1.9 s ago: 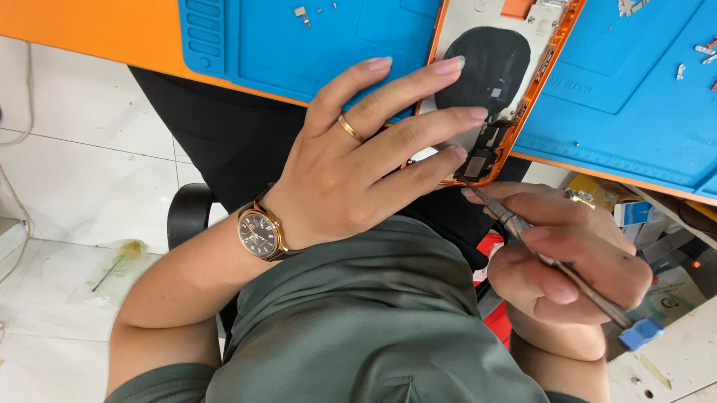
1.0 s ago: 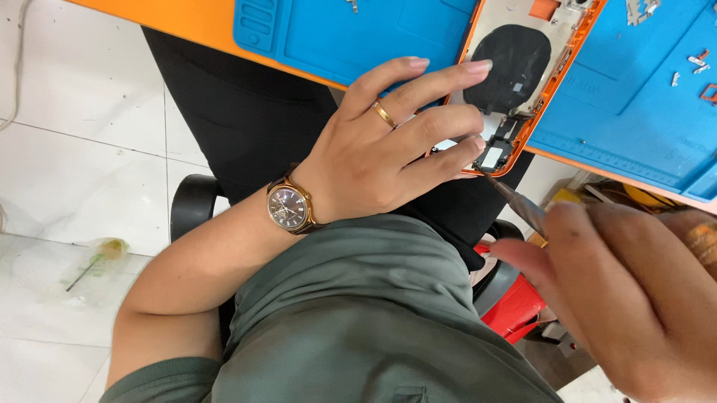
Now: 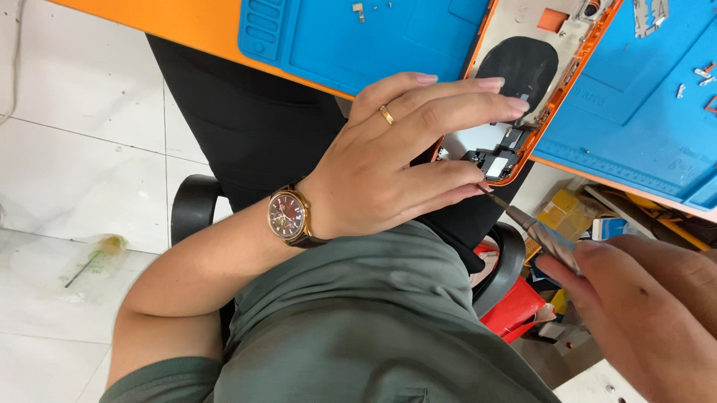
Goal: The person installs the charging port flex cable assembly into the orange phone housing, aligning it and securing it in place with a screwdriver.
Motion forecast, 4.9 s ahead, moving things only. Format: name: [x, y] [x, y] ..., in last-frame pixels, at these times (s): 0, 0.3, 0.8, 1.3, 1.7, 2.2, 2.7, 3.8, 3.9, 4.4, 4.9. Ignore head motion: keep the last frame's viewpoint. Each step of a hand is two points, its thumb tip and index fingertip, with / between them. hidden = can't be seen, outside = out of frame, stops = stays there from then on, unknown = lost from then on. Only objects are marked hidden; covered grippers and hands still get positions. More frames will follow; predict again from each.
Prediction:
precision screwdriver with blue cap: [560, 249] [565, 249] [565, 249] [567, 237] [558, 233] [553, 231] [544, 232] [547, 241] [545, 238] [547, 232] [653, 216]
left hand: [484, 173]/[475, 190] [488, 174]/[479, 186] [492, 175]/[486, 182] [495, 177]/[505, 141] [489, 150]/[493, 154] [491, 151]/[494, 155] [488, 152]/[498, 152] [487, 157]/[487, 154] [488, 155]/[487, 152] [502, 166]/[490, 160] [484, 166]/[497, 147]
right hand: [546, 287]/[584, 259] [562, 293]/[591, 245] [564, 298]/[593, 241] [566, 281]/[597, 237] [548, 267]/[578, 228] [543, 281]/[570, 217] [516, 250]/[579, 229] [520, 258]/[562, 246] [504, 243]/[595, 282] [523, 259]/[576, 243] [637, 273]/[601, 270]

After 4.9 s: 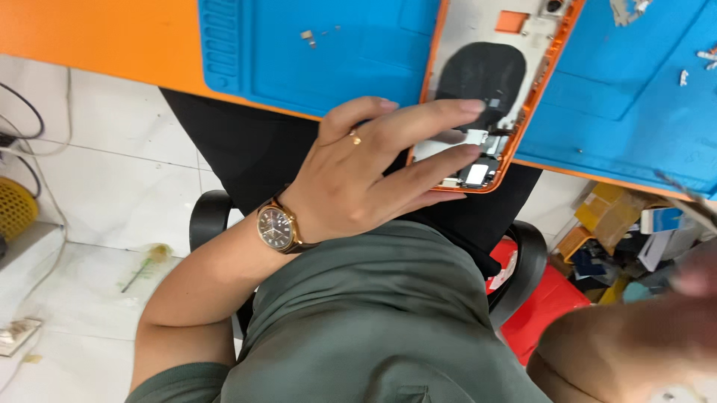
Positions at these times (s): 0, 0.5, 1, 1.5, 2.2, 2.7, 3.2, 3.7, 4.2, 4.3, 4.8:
orange phone housing: [486, 78] [478, 79] [506, 75] [505, 74] [496, 74] [489, 72] [482, 76] [476, 84] [480, 84] [478, 84] [490, 81]
precision screwdriver with blue cap: [697, 206] [699, 183] [662, 281] [635, 276] [590, 274] [535, 263] [532, 261] [489, 230] [537, 229] [518, 220] [519, 220]
left hand: [467, 170]/[471, 152] [478, 184]/[478, 142] [534, 254]/[523, 210] [515, 207]/[523, 221] [470, 202]/[455, 148] [423, 140]/[426, 163] [424, 150]/[442, 141] [426, 157]/[433, 150] [440, 191]/[434, 152] [439, 187]/[433, 152] [436, 163]/[445, 153]
right hand: [680, 271]/[638, 267] outside/[711, 180] outside/[559, 245] [707, 321]/[552, 249] [617, 236]/[580, 248] [518, 235]/[542, 238] [491, 265]/[522, 224] [498, 302]/[471, 235] [493, 266]/[611, 292] [534, 261]/[542, 232] [524, 259]/[548, 264]

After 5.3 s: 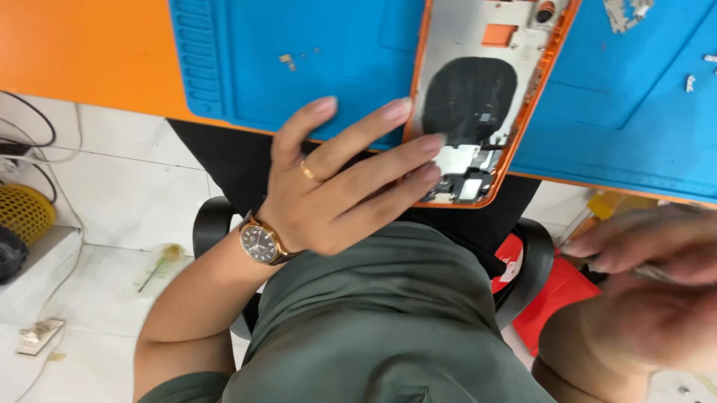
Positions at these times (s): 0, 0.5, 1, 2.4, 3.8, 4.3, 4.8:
orange phone housing: [476, 90] [588, 110] [610, 105] [487, 99] [486, 91] [480, 93] [467, 90]
precision screwdriver with blue cap: [650, 271] [704, 279] [707, 269] [635, 237] [619, 239] [526, 285] [567, 270]
small black rectangular phone module: hidden hidden hidden [252, 15] [445, 182] [443, 183] [432, 178]
left hand: [429, 153]/[439, 168] [553, 170]/[545, 179] [564, 173]/[566, 172] [231, 8]/[210, 11] [441, 165]/[421, 180] [436, 190]/[442, 183] [417, 192]/[428, 179]
right hand: outside/[676, 262] outside/[714, 269] [709, 282]/[633, 251] [614, 235]/[565, 220] [586, 226]/[551, 216] [511, 242]/[503, 213] [496, 180]/[482, 158]

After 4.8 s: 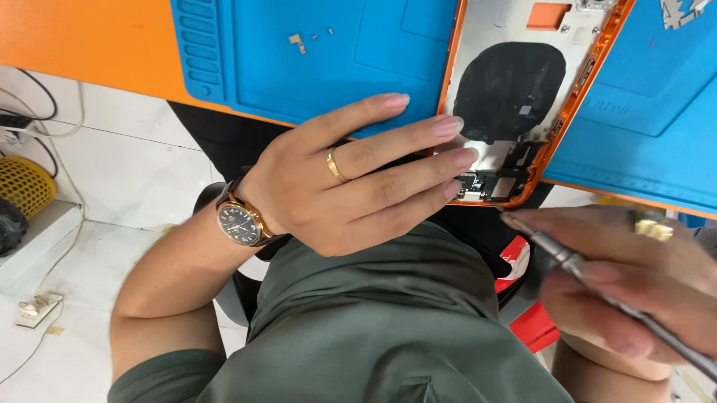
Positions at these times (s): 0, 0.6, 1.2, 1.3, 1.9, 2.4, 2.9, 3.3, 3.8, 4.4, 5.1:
orange phone housing: [516, 85] [522, 82] [522, 80] [525, 79] [528, 77] [541, 72] [544, 69] [537, 72] [531, 75] [529, 73] [526, 83]
precision screwdriver with blue cap: [599, 287] [596, 293] [597, 296] [601, 296] [591, 291] [587, 291] [582, 279] [579, 275] [578, 276] [597, 287] [573, 294]
small black rectangular phone module: [466, 182] [471, 179] [472, 178] [474, 177] [476, 175] [491, 168] [492, 165] [488, 167] [482, 172] [478, 176] [474, 183]
left hand: [448, 197]/[461, 184] [443, 201]/[466, 181] [445, 200]/[465, 181] [448, 200]/[465, 181] [454, 195]/[467, 177] [459, 181]/[476, 172] [463, 181]/[473, 174] [461, 184]/[479, 171] [463, 185]/[475, 168] [450, 197]/[470, 177] [456, 199]/[467, 185]
right hand: [526, 184]/[511, 159] [569, 236]/[591, 263] [569, 254]/[588, 267] [600, 281]/[600, 272] [571, 282]/[586, 270] [532, 291]/[577, 271] [546, 300]/[572, 263] [554, 299]/[574, 264] [558, 290]/[567, 256] [542, 228]/[584, 254] [547, 300]/[556, 260]

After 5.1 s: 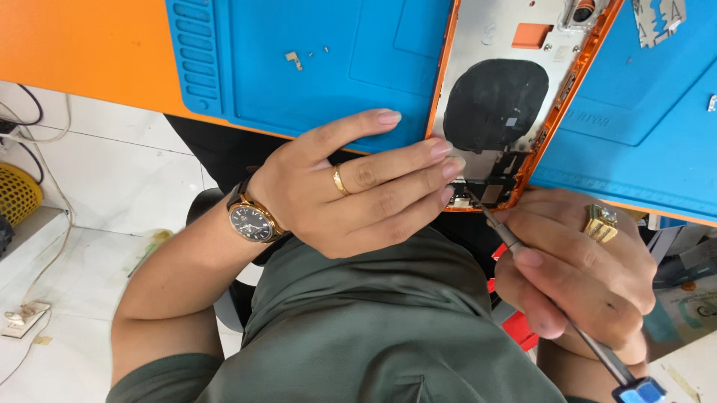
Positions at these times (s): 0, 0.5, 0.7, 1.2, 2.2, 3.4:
orange phone housing: [504, 94] [502, 99] [503, 96] [501, 100] [506, 102] [504, 124]
precision screwdriver with blue cap: [551, 291] [583, 284] [574, 283] [572, 283] [578, 288] [619, 253]
small black rectangular phone module: [458, 188] [457, 191] [457, 189] [455, 191] [461, 189] [447, 208]
left hand: [442, 203]/[451, 189] [437, 205]/[452, 190] [440, 207]/[452, 190] [438, 210]/[450, 193] [440, 204]/[456, 189] [407, 252]/[414, 206]
right hand: [527, 298]/[536, 260] [536, 220]/[582, 249] [540, 256]/[567, 252] [558, 290]/[553, 245] [556, 295]/[552, 249] [701, 312]/[636, 239]

